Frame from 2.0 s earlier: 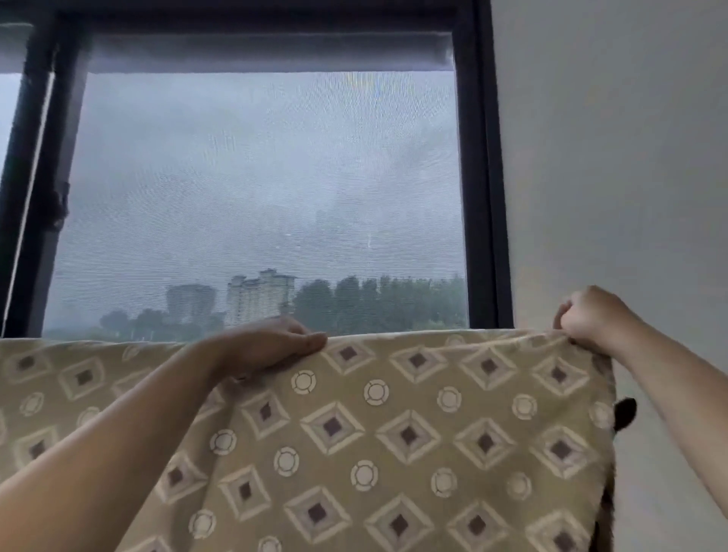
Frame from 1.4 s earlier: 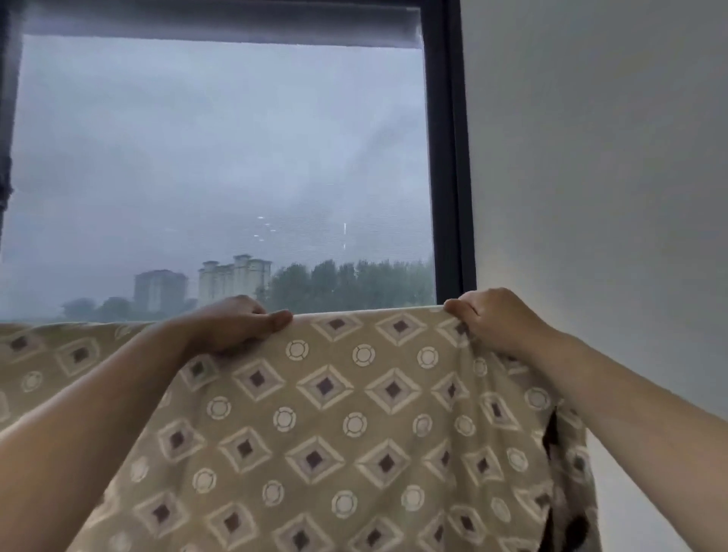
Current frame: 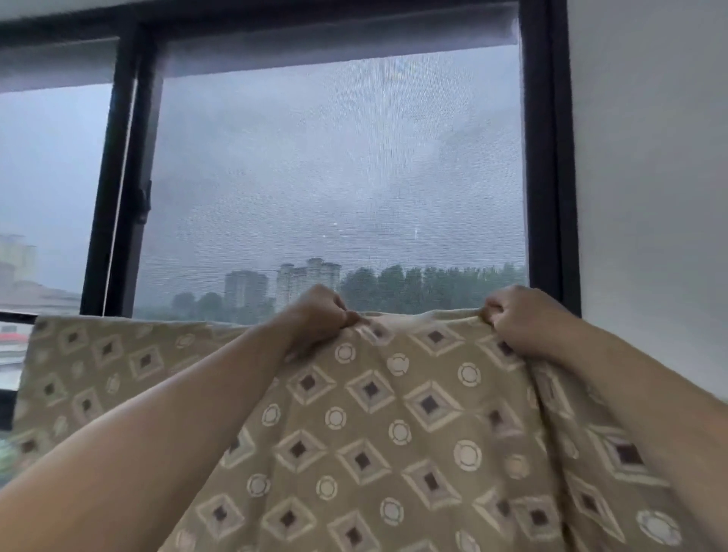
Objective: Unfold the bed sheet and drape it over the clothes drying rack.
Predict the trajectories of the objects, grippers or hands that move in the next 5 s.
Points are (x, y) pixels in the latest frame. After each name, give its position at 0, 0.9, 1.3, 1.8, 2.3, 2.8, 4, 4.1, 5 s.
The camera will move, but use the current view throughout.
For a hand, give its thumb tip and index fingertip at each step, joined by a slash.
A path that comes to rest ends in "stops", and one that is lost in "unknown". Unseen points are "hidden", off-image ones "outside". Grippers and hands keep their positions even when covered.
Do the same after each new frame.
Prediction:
beige diamond-patterned bed sheet: (364, 438) (214, 420) (178, 434) (38, 416) (131, 390) (317, 395) (501, 436) (499, 433) (541, 429)
left hand: (356, 317)/(345, 333) (169, 323)/(176, 320) (51, 364)/(56, 370) (41, 270)/(39, 282) (120, 310)/(126, 321) (267, 306)/(255, 329) (403, 339)/(411, 331) (397, 321)/(439, 335) (499, 368)/(532, 367)
right hand: (479, 307)/(486, 326) (294, 333)/(338, 349) (263, 326)/(305, 346) (5, 331)/(88, 324) (165, 283)/(164, 288) (386, 258)/(362, 286) (581, 318)/(568, 334) (501, 309)/(512, 331) (525, 298)/(498, 323)

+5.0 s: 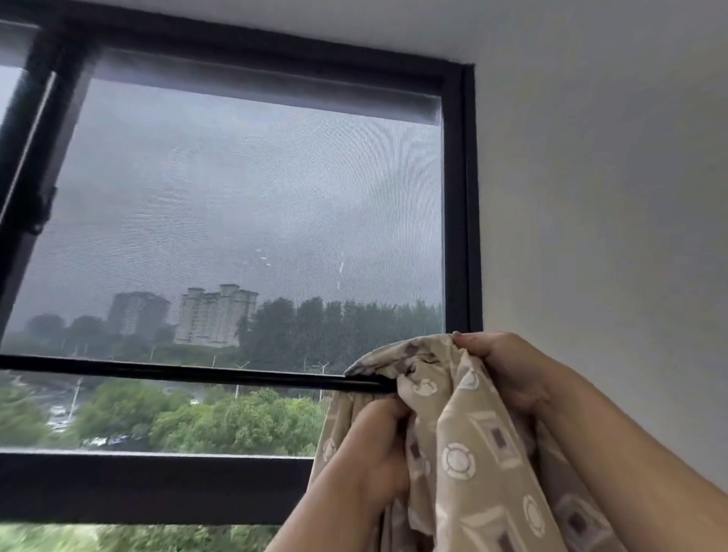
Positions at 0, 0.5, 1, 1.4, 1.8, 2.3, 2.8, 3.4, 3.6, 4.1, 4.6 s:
beige diamond-patterned bed sheet: (461, 455) (437, 451) (469, 442) (466, 428) (431, 421) (327, 419) (179, 424) outside outside outside outside
left hand: (429, 403)/(453, 401) (394, 370)/(410, 361) (398, 389)/(413, 388) (438, 400)/(425, 407) (385, 385)/(385, 392) (144, 346)/(125, 362) (63, 293)/(54, 301) outside outside outside outside
right hand: (450, 343)/(429, 364) (419, 349)/(419, 366) (487, 355)/(470, 344) (482, 358)/(439, 360) (457, 340)/(432, 344) (442, 351)/(453, 363) (250, 312)/(245, 329) (71, 398)/(112, 368) outside/(16, 388) outside outside

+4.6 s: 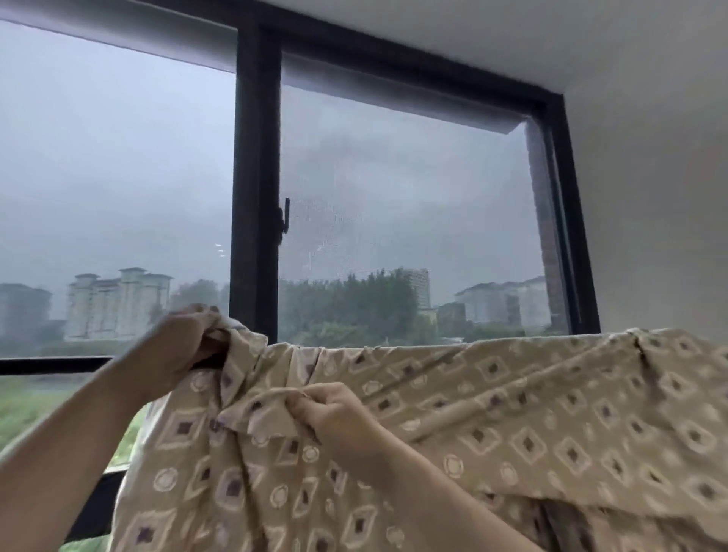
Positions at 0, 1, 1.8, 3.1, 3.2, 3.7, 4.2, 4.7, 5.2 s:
beige diamond-patterned bed sheet: (427, 438) (382, 451) (153, 477) hidden hidden hidden hidden (197, 524) (67, 520)
left hand: (218, 314)/(226, 328) (204, 290)/(190, 308) outside unknown
right hand: (284, 401)/(298, 436) (190, 388)/(214, 343) (137, 332)/(173, 361) unknown

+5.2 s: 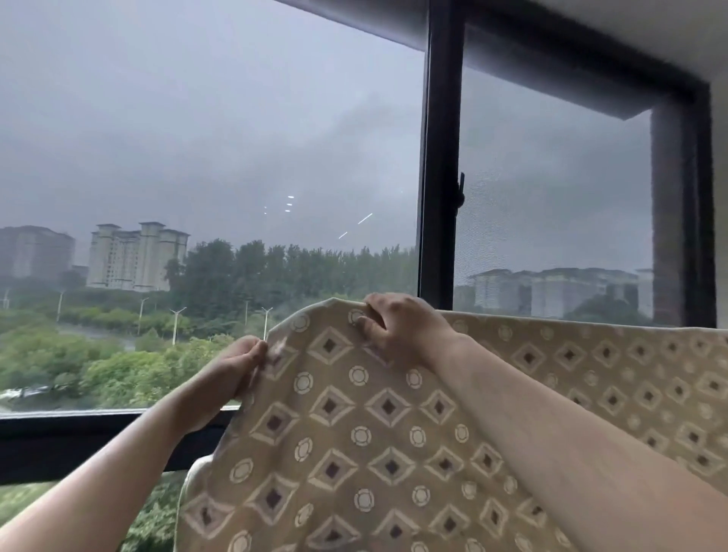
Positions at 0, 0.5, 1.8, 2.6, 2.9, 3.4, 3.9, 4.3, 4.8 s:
beige diamond-patterned bed sheet: (427, 438) (403, 437) (327, 425) (438, 406) (519, 406) (644, 411) (720, 392) outside outside
left hand: (272, 346)/(276, 367) (189, 357)/(196, 362) (77, 344)/(101, 337) (310, 315)/(301, 336) (407, 294)/(399, 304) (576, 324)/(556, 335) outside/(705, 337) outside outside
right hand: (356, 319)/(369, 320) (353, 309)/(374, 321) (266, 305)/(285, 319) (428, 304)/(437, 327) (499, 315)/(502, 333) (645, 328)/(624, 329) outside outside outside

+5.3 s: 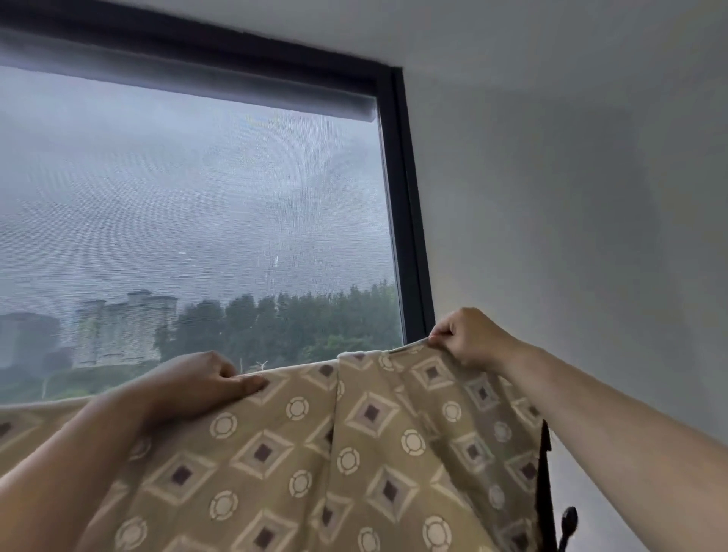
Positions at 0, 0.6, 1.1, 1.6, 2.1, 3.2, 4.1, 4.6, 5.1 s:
beige diamond-patterned bed sheet: (307, 461) (337, 449) (302, 441) (326, 446) (373, 441) (413, 441) (361, 455) (351, 450) (404, 438)
left hand: (269, 368)/(239, 401) (272, 381)/(250, 399) (259, 362)/(221, 391) (173, 365)/(127, 412) (309, 363)/(301, 391) (383, 366)/(356, 386) (234, 357)/(233, 379) (230, 377)/(237, 375) (280, 368)/(241, 393)
right hand: (431, 339)/(433, 347) (415, 355)/(423, 366) (374, 334)/(378, 347) (452, 333)/(451, 343) (476, 336)/(492, 363) (475, 345)/(484, 375) (337, 359)/(342, 373) (471, 345)/(480, 370) (534, 349)/(547, 373)

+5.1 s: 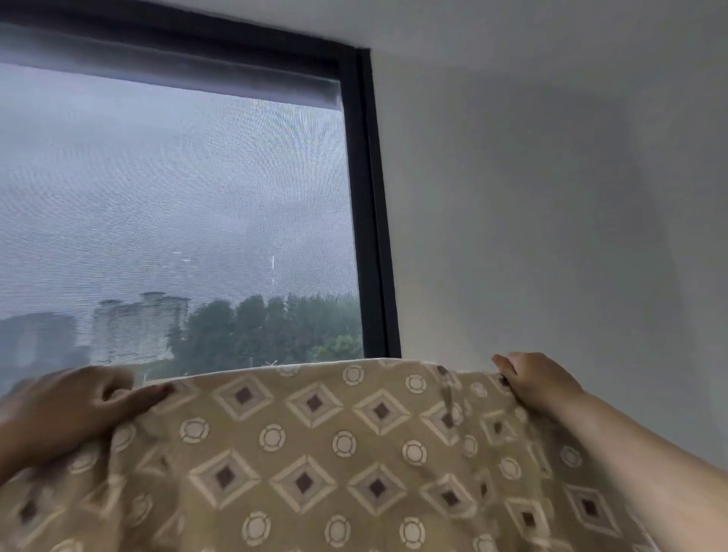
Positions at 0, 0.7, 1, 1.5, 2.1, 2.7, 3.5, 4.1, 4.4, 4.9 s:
beige diamond-patterned bed sheet: (318, 461) (334, 466) (323, 460) (264, 472) (106, 519) outside outside outside hidden hidden
left hand: (157, 379)/(124, 406) (338, 361)/(316, 386) (247, 355)/(217, 379) (68, 378)/(72, 397) (21, 383)/(13, 414) outside outside outside outside unknown
right hand: (493, 355)/(506, 383) (442, 352)/(452, 390) (438, 357)/(453, 393) (423, 361)/(449, 397) (143, 378)/(190, 399) outside outside outside unknown

